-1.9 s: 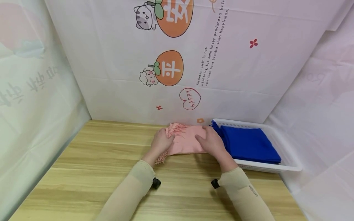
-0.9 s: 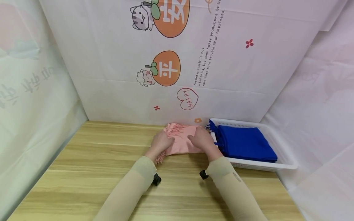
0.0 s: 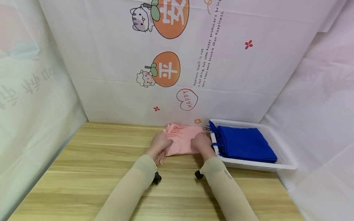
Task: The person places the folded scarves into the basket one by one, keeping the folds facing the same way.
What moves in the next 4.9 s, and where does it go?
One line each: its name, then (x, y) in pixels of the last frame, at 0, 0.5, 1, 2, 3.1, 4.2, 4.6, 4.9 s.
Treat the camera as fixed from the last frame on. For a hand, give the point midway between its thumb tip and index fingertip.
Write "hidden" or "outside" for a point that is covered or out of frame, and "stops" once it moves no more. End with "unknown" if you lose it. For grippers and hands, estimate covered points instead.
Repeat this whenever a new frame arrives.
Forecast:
pink fringed scarf: (184, 139) (183, 140) (183, 140) (180, 143) (178, 145) (175, 147) stops
left hand: (173, 140) (173, 140) (172, 141) (171, 142) (170, 143) (166, 144) stops

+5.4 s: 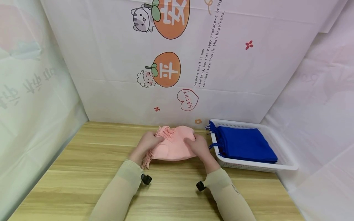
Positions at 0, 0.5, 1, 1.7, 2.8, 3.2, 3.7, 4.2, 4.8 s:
pink fringed scarf: (174, 144) (174, 142) (175, 139) (182, 138) (202, 139) (210, 138) (217, 138) (222, 139) (228, 139)
left hand: (164, 140) (164, 137) (168, 133) (173, 132) (192, 133) (200, 133) (207, 133) (211, 134) (217, 134)
right hand: (192, 137) (191, 135) (193, 133) (201, 132) (221, 133) (228, 133) (236, 133) (240, 133) (247, 133)

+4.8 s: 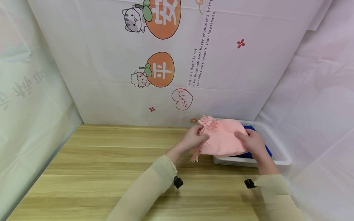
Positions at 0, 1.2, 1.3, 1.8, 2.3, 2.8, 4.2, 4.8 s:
pink fringed scarf: (223, 137) (233, 135) (234, 136) (237, 135) (239, 135) (240, 135) (243, 138) (242, 139)
left hand: (211, 132) (222, 131) (222, 130) (224, 132) (225, 133) (227, 133) (231, 139) (231, 140)
right hand: (241, 131) (252, 129) (253, 129) (257, 129) (259, 129) (261, 129) (264, 133) (264, 134)

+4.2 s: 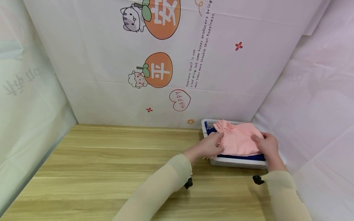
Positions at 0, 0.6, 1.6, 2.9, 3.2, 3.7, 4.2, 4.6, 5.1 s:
pink fringed scarf: (240, 139) (239, 140) (236, 140) (234, 140) stops
left hand: (228, 140) (228, 141) (233, 146) (230, 147) (230, 148) (228, 149) (221, 157) stops
right hand: (260, 134) (260, 136) (245, 135) (241, 137) (241, 137) (239, 138) (238, 139) stops

